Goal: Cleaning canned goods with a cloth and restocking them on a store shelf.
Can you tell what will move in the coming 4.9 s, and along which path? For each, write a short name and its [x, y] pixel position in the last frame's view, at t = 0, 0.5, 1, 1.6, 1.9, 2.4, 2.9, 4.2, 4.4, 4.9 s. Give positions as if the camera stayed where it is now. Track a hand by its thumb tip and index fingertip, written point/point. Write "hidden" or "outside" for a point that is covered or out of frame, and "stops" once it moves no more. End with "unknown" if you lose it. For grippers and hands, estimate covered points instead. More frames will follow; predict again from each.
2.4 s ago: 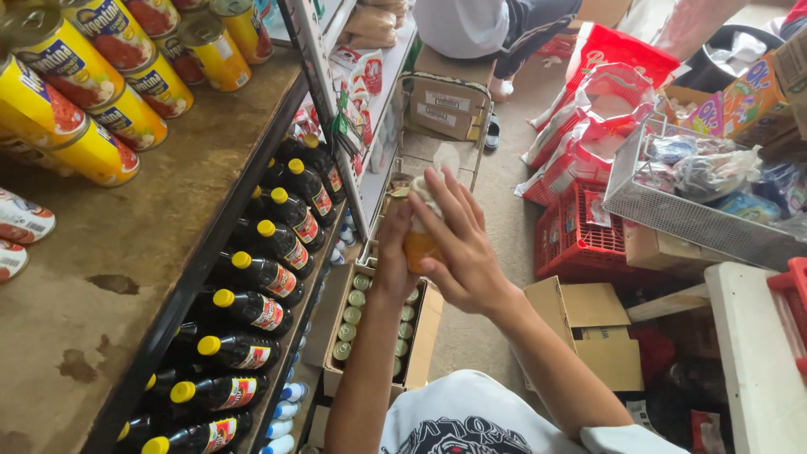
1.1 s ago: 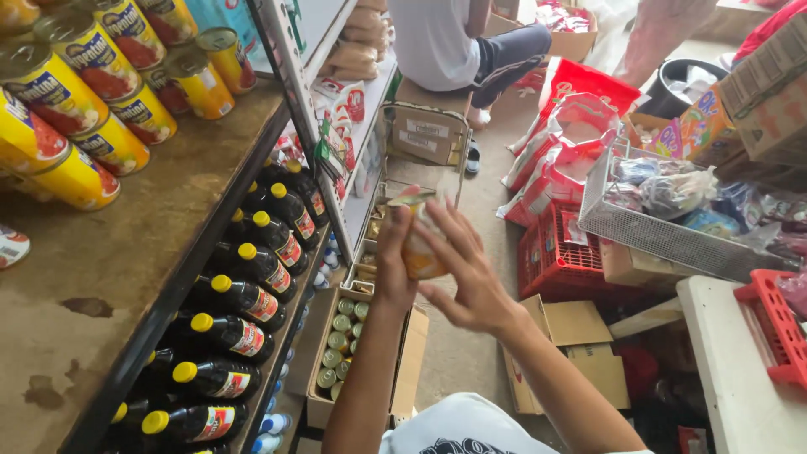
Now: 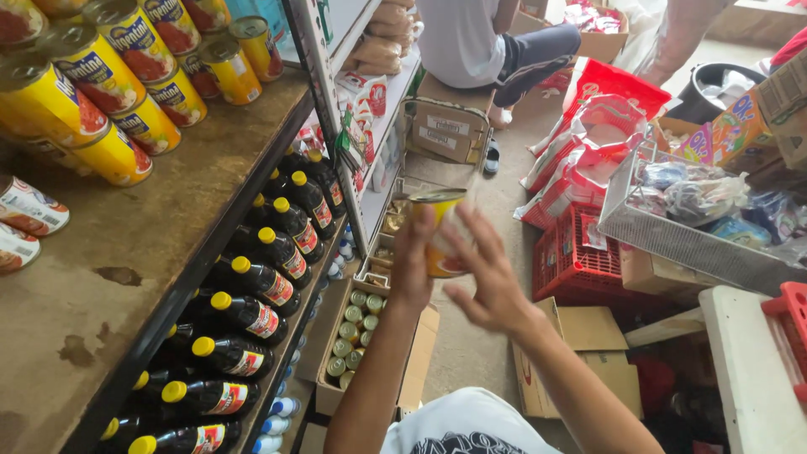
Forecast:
yellow Argentina food can: [440, 233] [445, 243] [423, 226] [422, 226] [423, 209] [391, 222] [410, 236] [423, 236] [399, 221] [418, 234]
small white cloth: [450, 236] [477, 182] [443, 200] [445, 252] [442, 246] [413, 257] [428, 230] [445, 198] [420, 246] [443, 204]
left hand: [426, 209]/[445, 210] [442, 218]/[459, 202] [420, 208]/[424, 190] [423, 210]/[416, 191] [413, 202]/[422, 186] [356, 214]/[378, 195] [398, 221]/[402, 211] [425, 217]/[417, 207] [384, 212]/[380, 207] [402, 219]/[417, 215]
right hand: [446, 291]/[444, 228] [442, 276]/[443, 206] [429, 294]/[420, 220] [440, 317]/[435, 255] [429, 317]/[427, 261] [408, 322]/[395, 271] [418, 298]/[412, 239] [423, 278]/[429, 203] [405, 332]/[398, 262] [413, 294]/[421, 223]

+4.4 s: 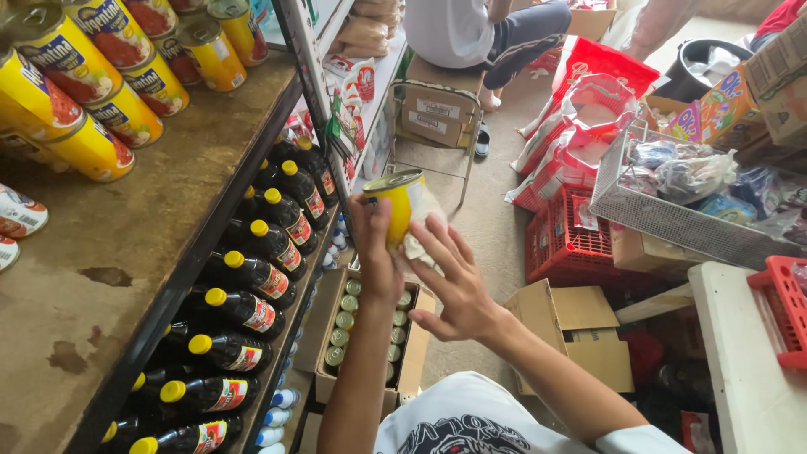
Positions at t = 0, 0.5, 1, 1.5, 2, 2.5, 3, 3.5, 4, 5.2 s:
yellow Argentina food can: [400, 212] [419, 224] [430, 241] [421, 247] [377, 233] [367, 214] [366, 220] [391, 215] [405, 211] [436, 206]
small white cloth: [422, 237] [446, 193] [440, 199] [441, 221] [403, 230] [396, 230] [404, 225] [428, 199] [412, 197] [440, 218]
left hand: [384, 203]/[380, 197] [403, 210]/[418, 205] [433, 236]/[425, 205] [398, 225]/[422, 204] [355, 231]/[375, 203] [365, 214]/[357, 186] [366, 217]/[365, 185] [426, 241]/[384, 173] [436, 223]/[403, 177] [447, 217]/[428, 173]
right hand: [410, 324]/[401, 254] [417, 286]/[424, 214] [423, 276]/[430, 198] [422, 297]/[428, 221] [389, 316]/[379, 255] [389, 317]/[378, 261] [398, 291]/[405, 222] [440, 221]/[424, 219] [416, 246]/[399, 214] [452, 244]/[428, 242]

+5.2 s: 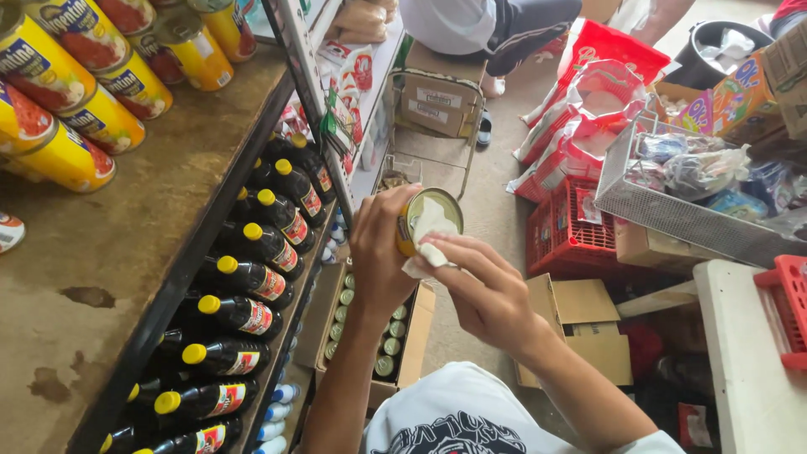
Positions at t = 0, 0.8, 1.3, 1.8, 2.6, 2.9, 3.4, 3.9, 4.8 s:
yellow Argentina food can: [427, 222] [435, 219] [428, 223] [421, 231] [461, 233] [463, 225] [415, 200] [354, 182] [323, 162]
small white cloth: [430, 240] [425, 241] [451, 242] [445, 235] [480, 224] [490, 222] [410, 184] [357, 163] [350, 141]
left hand: [440, 232]/[418, 187] [441, 224]/[420, 183] [449, 227]/[420, 187] [443, 231]/[416, 193] [495, 252]/[462, 199] [491, 240]/[462, 193] [443, 209]/[410, 180] [390, 188]/[341, 153] [302, 142]/[328, 149]
right hand: [442, 268]/[417, 266] [426, 290]/[420, 253] [443, 286]/[441, 244] [437, 286]/[435, 240] [481, 267]/[469, 220] [499, 261]/[484, 231] [428, 232]/[401, 203] [376, 191]/[357, 179] [374, 218]/[350, 159]

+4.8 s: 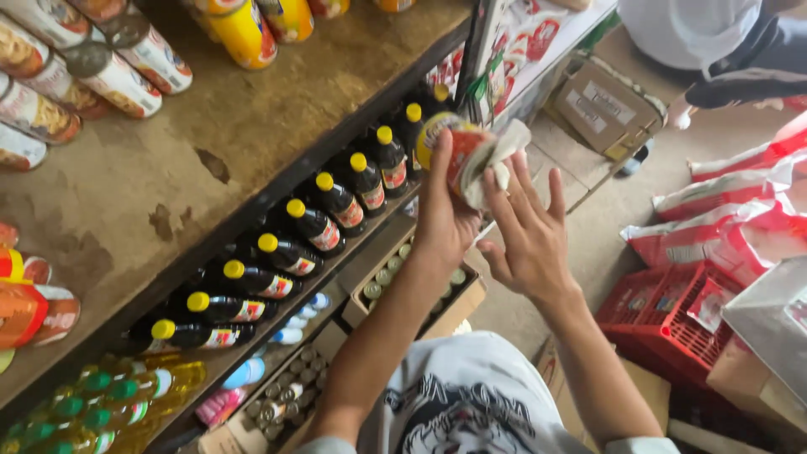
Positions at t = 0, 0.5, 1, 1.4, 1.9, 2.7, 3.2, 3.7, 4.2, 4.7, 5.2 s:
yellow Argentina food can: [455, 154] [466, 166] [453, 165] [417, 164] [358, 26] [380, 12] stops
small white cloth: [498, 154] [506, 145] [478, 172] [464, 148] [446, 71] [488, 130] [535, 305] [499, 354] [491, 289] [466, 287] [479, 292]
yellow Argentina food can: hidden hidden hidden hidden hidden hidden hidden hidden hidden [398, 304] [438, 283]
left hand: [447, 127]/[468, 139] [458, 134]/[491, 140] [439, 140]/[473, 144] [398, 131]/[432, 136] [390, 34]/[302, 4] [401, 41]/[356, 19] [534, 321]/[532, 285] [487, 361]/[492, 337] [409, 295]/[408, 284] [415, 305]/[414, 283] [441, 296]/[432, 266]
right hand: [476, 251]/[486, 171] [467, 256]/[481, 159] [460, 276]/[461, 190] [448, 245]/[446, 167] [438, 135]/[435, 76] [483, 158]/[487, 126] [536, 321]/[526, 301] [489, 362]/[495, 341] [487, 299]/[499, 285] [464, 295]/[470, 285] [474, 301]/[484, 283]

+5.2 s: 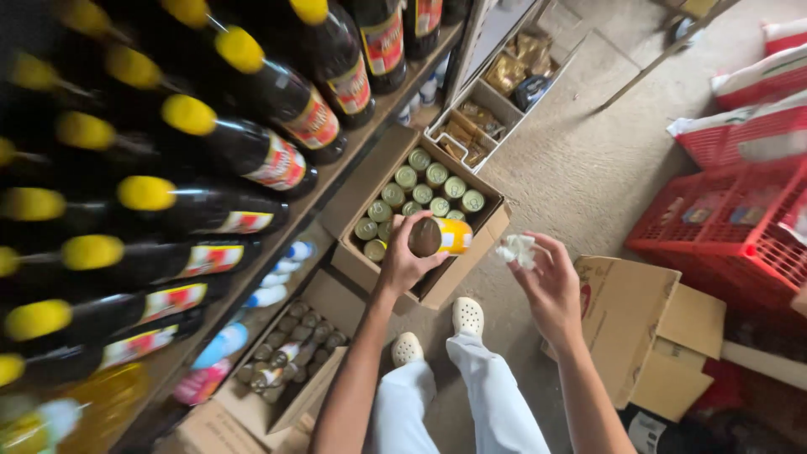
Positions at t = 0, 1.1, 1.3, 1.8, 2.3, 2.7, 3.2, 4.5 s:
yellow Argentina food can: [440, 237] hidden hidden outside hidden hidden hidden hidden

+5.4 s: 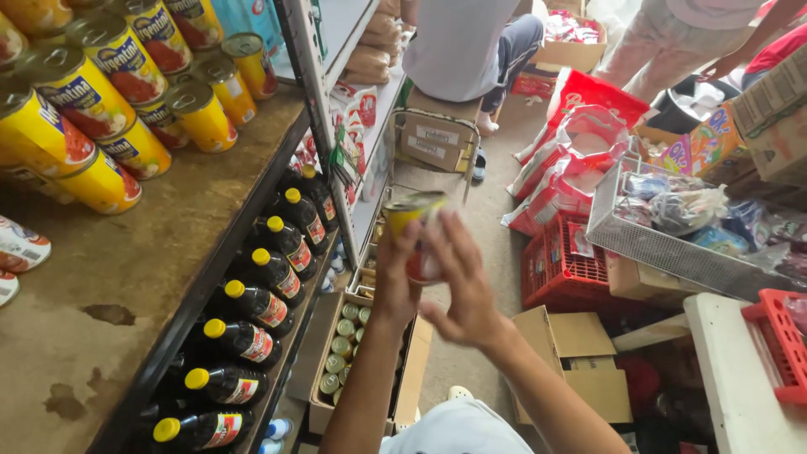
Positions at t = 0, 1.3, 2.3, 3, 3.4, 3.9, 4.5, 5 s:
small white cloth: [436, 233] [445, 240] [472, 263] [446, 260] [437, 278] [435, 272] [451, 271] [455, 235]
yellow Argentina food can: [419, 237] [419, 249] [448, 262] [436, 274] [432, 265] [429, 252] [436, 245] [436, 237]
left hand: [412, 222]/[422, 204] [401, 222]/[423, 213] [475, 273]/[456, 225] [454, 282]/[441, 241] [444, 272]/[435, 234] [449, 261]/[425, 220] [442, 253]/[434, 215] [449, 241]/[439, 205]
right hand: [417, 312]/[427, 232] [414, 329]/[424, 250] [473, 257]/[457, 248] [451, 254]/[444, 254] [444, 276]/[434, 278] [442, 271]/[434, 273] [454, 272]/[448, 268] [460, 238]/[454, 232]

